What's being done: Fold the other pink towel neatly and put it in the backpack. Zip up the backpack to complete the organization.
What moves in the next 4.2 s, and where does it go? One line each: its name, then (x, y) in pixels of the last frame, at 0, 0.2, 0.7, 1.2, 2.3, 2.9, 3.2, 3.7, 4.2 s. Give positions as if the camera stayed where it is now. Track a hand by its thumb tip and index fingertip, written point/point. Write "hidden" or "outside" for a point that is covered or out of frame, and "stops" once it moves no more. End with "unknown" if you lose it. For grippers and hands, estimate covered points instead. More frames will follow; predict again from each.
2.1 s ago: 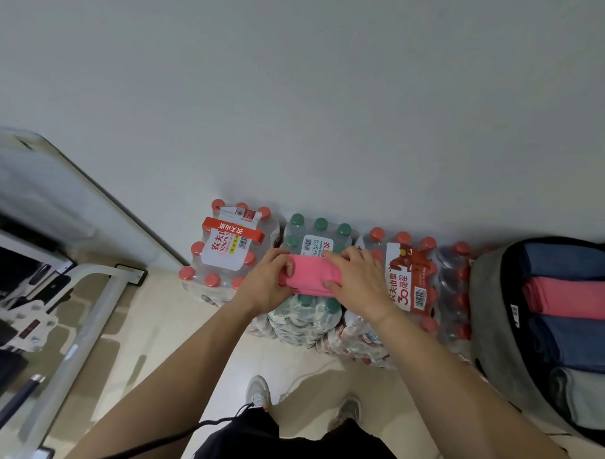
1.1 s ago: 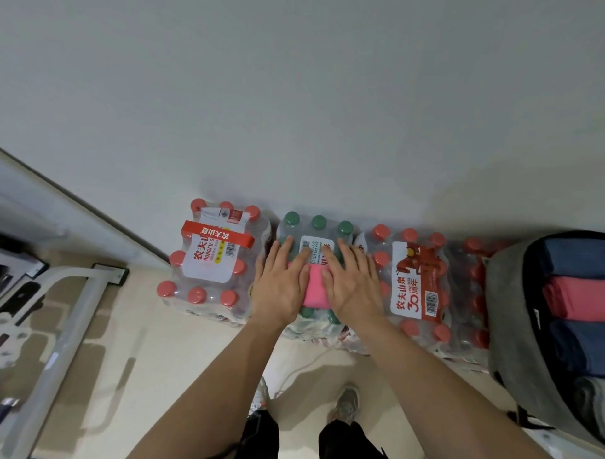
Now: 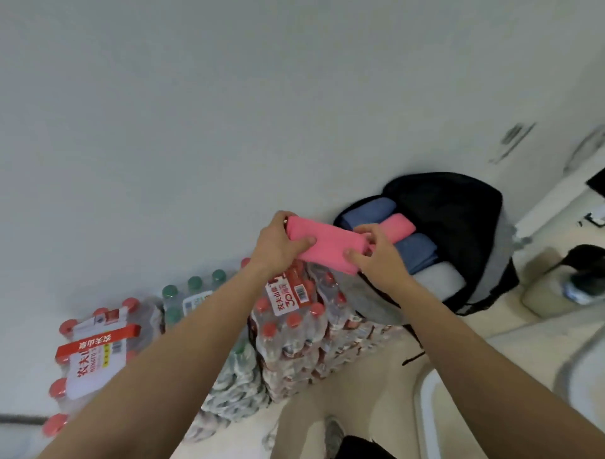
folded pink towel: (327, 245) (376, 246) (369, 266) (368, 265) (367, 261) (377, 269) (377, 269) (377, 269) hidden
gray and black backpack: (425, 248) (425, 248) (425, 248) (425, 248) (425, 248) (393, 261) (397, 263) (402, 255) (408, 248)
left hand: (314, 239)/(295, 218) (360, 239)/(351, 215) (358, 253)/(354, 233) (358, 253)/(354, 234) (354, 262)/(355, 264) (448, 203)/(445, 195) (461, 180)/(474, 153) (421, 186)/(428, 187) (362, 268)/(356, 262)
right hand: (346, 253)/(354, 233) (387, 259)/(400, 244) (379, 278)/(386, 267) (375, 285)/(371, 273) (367, 268)/(360, 246) (484, 229)/(511, 218) (492, 207)/(489, 197) (452, 238)/(443, 229) (404, 296)/(401, 283)

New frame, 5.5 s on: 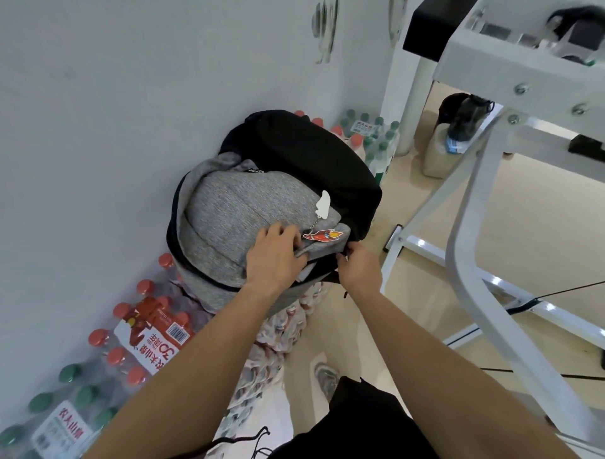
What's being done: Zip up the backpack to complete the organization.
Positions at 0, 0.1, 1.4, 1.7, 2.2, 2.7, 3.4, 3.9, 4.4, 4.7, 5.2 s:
gray and black backpack: (272, 203) (272, 204) (277, 204) (278, 204) (276, 202) (269, 201) (271, 204) (268, 210) (269, 208) (270, 216) (264, 214)
left hand: (306, 254)/(297, 245) (306, 254)/(297, 245) (306, 263)/(299, 249) (307, 263)/(298, 248) (355, 217)/(348, 210) (361, 241)/(361, 233) (342, 243)/(352, 231) (297, 295)/(294, 284) (281, 295)/(280, 290) (181, 273)/(177, 272) (174, 271)/(177, 272)
right hand: (340, 254)/(343, 253) (339, 257)/(342, 254) (346, 259)/(348, 263) (351, 262)/(357, 268) (355, 262)/(352, 258) (357, 258)/(357, 267) (301, 291)/(310, 303) (298, 289)/(297, 295) (309, 285)/(303, 276) (315, 280)/(304, 274) (199, 282)/(207, 271)

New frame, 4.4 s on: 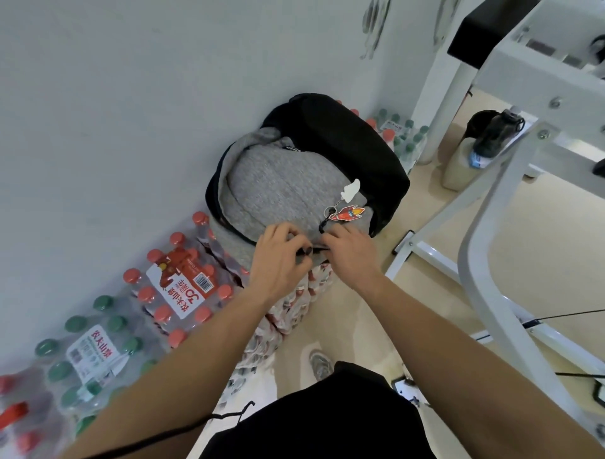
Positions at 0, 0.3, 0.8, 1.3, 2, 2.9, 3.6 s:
gray and black backpack: (304, 180) (304, 186) (301, 182) (298, 184) (306, 181) (310, 188) (314, 191)
left hand: (305, 258)/(305, 253) (220, 224)/(215, 223) (215, 220)/(216, 222) (191, 166)/(194, 164) (204, 147)/(209, 145) (235, 131)/(242, 129) (261, 121)/(264, 121)
right hand: (329, 257)/(326, 247) (336, 253)/(326, 245) (234, 235)/(241, 227) (247, 249)/(251, 247) (220, 198)/(228, 203) (247, 179)/(234, 166) (255, 187)/(242, 180)

